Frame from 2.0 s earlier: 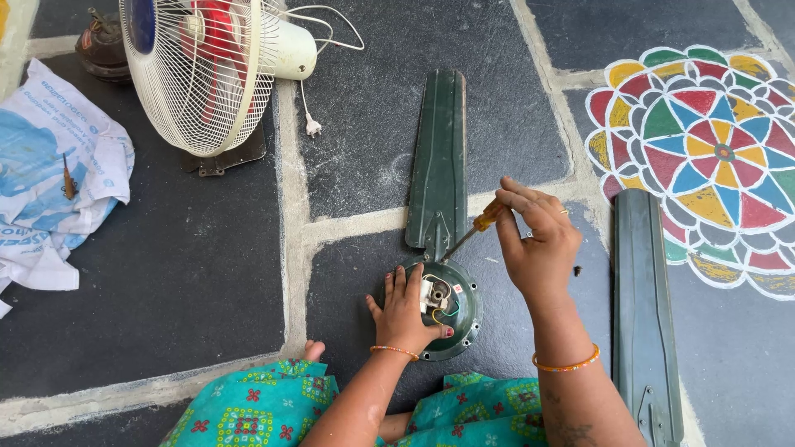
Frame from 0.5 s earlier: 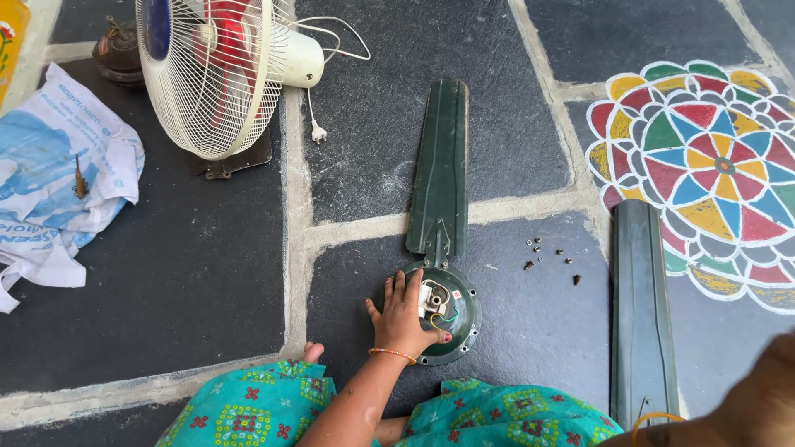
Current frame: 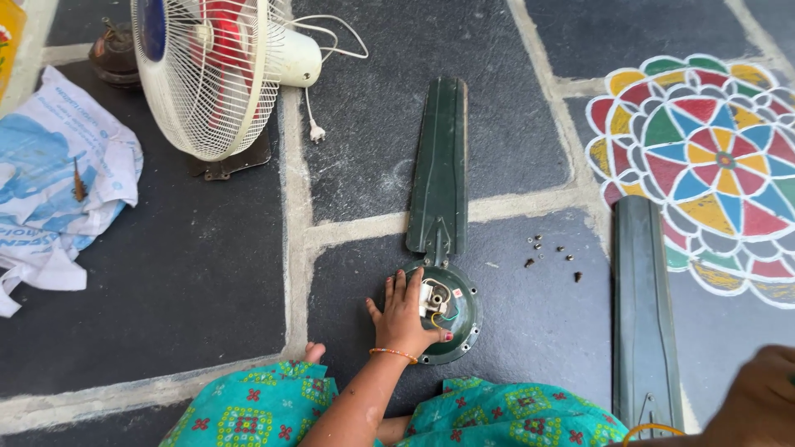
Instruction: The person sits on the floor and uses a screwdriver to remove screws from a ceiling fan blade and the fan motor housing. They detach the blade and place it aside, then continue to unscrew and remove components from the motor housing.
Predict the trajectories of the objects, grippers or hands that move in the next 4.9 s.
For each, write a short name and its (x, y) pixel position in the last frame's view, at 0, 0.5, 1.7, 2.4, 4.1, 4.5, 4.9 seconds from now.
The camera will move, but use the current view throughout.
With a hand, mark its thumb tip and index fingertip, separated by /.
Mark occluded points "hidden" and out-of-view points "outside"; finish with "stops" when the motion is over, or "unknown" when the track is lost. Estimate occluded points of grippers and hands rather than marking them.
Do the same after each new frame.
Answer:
right hand: outside outside (482, 216)/(499, 191) outside unknown

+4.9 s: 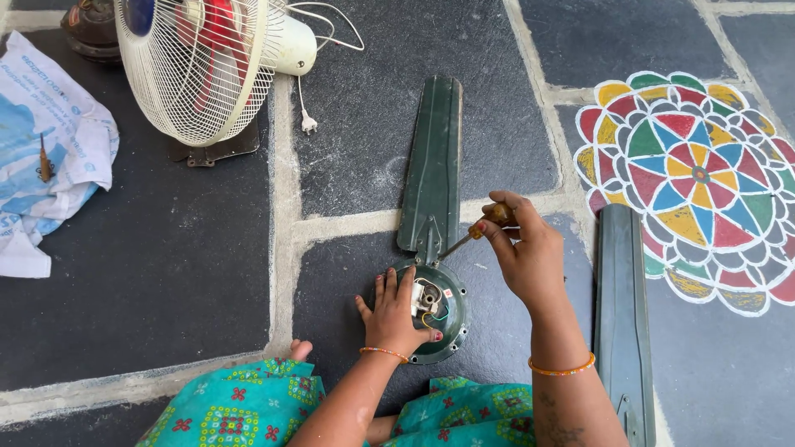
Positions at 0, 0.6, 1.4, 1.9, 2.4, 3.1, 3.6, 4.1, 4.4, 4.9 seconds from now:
right hand: (480, 223)/(493, 195) (474, 223)/(487, 196) (471, 225)/(484, 197) (481, 222)/(480, 189) (491, 217)/(492, 188) (488, 216)/(489, 187) (471, 219)/(476, 195) (478, 216)/(482, 205) (486, 223)/(479, 208) (487, 218)/(473, 202)

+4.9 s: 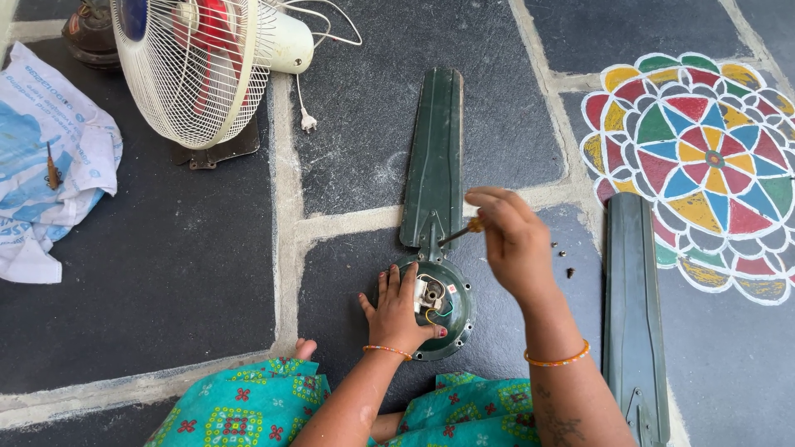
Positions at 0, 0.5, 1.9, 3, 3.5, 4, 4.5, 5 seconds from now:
yellow-handled screwdriver: (468, 228) (540, 301) (492, 305) stops
round green fan motor housing: (426, 310) (427, 311) (427, 307) (428, 304) (427, 305) (425, 310) (412, 318) (411, 318)
dark green ceiling fan blade: (435, 159) (435, 159) (419, 152) (405, 155) (367, 164) (392, 158) (386, 162) (363, 168)
left hand: (447, 336)/(415, 264) (445, 336)/(412, 265) (449, 332)/(398, 274) (449, 323)/(404, 266) (435, 311)/(426, 298) (430, 307)/(418, 303) (413, 299)/(405, 310) (421, 292)/(410, 309)
right hand: (487, 213)/(472, 197) (524, 233)/(504, 216) (448, 256)/(448, 241) (446, 233)/(441, 233) (428, 235)/(422, 239) (442, 245)/(437, 247) (422, 251)/(418, 254) (450, 273)/(457, 267)

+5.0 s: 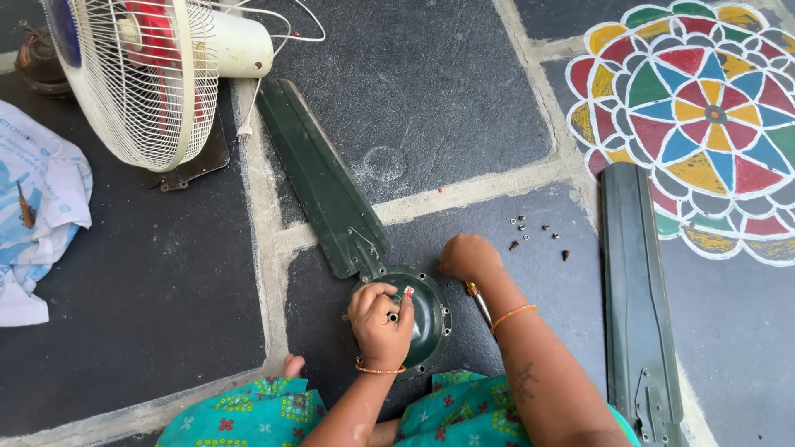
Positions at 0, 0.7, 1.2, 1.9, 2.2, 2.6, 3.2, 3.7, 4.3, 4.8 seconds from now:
right hand: (442, 265)/(449, 258) (452, 271)/(452, 270) (491, 223)/(493, 218) (461, 243)/(460, 238) (451, 267)/(452, 270) (453, 266)/(448, 261) (513, 229)/(513, 225) (512, 235)/(510, 228) (508, 233)/(507, 230) (505, 235)/(504, 232)

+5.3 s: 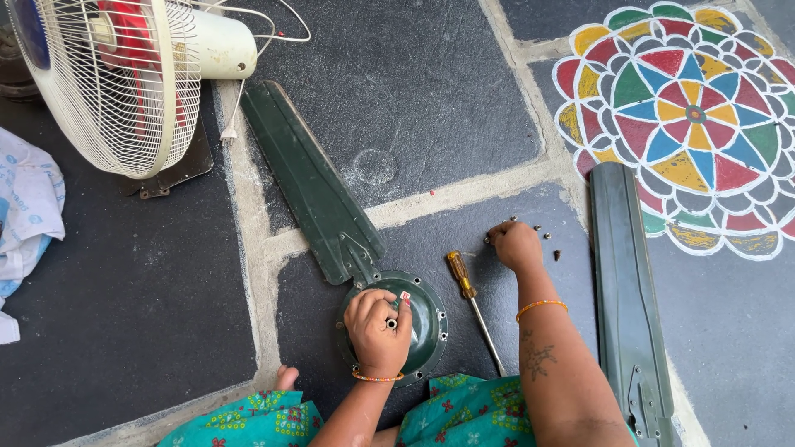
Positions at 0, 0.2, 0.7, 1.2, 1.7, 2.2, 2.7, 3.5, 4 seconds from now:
yellow-handled screwdriver: (473, 303) (473, 303) (473, 303) (473, 303) (479, 317) (535, 300) (531, 281) (445, 306) (411, 307)
round green fan motor housing: (395, 325) (395, 325) (394, 325) (397, 323) (399, 326) (402, 325) (383, 337) (378, 325) (382, 325)
dark green ceiling fan blade: (311, 181) (310, 182) (311, 181) (307, 183) (301, 187) (308, 188) (404, 188) (419, 181) (423, 163)
left hand: (405, 302)/(396, 319) (406, 302)/(396, 319) (405, 301)/(396, 319) (408, 298)/(396, 306) (413, 304)/(375, 265) (418, 314)/(376, 250) (393, 330)/(373, 253) (391, 313)/(364, 266) (391, 313)/(369, 270)
right hand: (497, 237)/(492, 233) (496, 238)/(496, 231) (500, 232)/(500, 227) (469, 249)/(491, 251) (471, 277)/(485, 267) (535, 262)/(555, 260) (499, 242)/(514, 238) (431, 256)/(446, 221) (412, 259)/(425, 223)

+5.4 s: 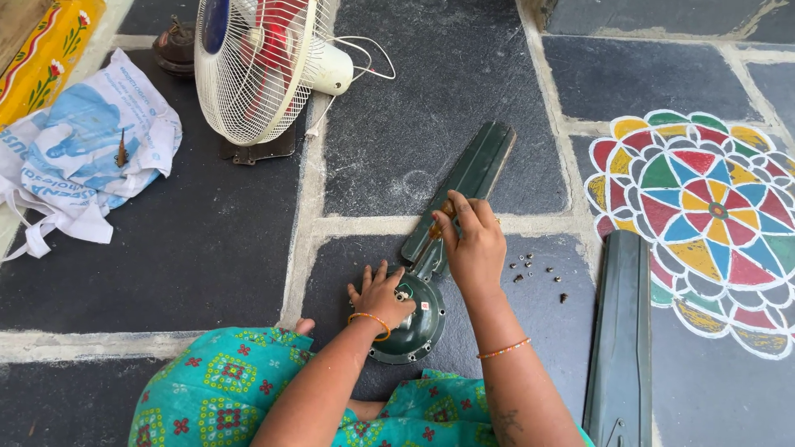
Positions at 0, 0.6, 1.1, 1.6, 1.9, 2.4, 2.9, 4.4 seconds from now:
right hand: (434, 213)/(452, 192) (439, 206)/(446, 183) (438, 215)/(449, 185) (435, 220)/(438, 195) (440, 215)/(437, 196) (434, 215)/(440, 197) (445, 216)/(444, 200) (436, 218)/(441, 208)

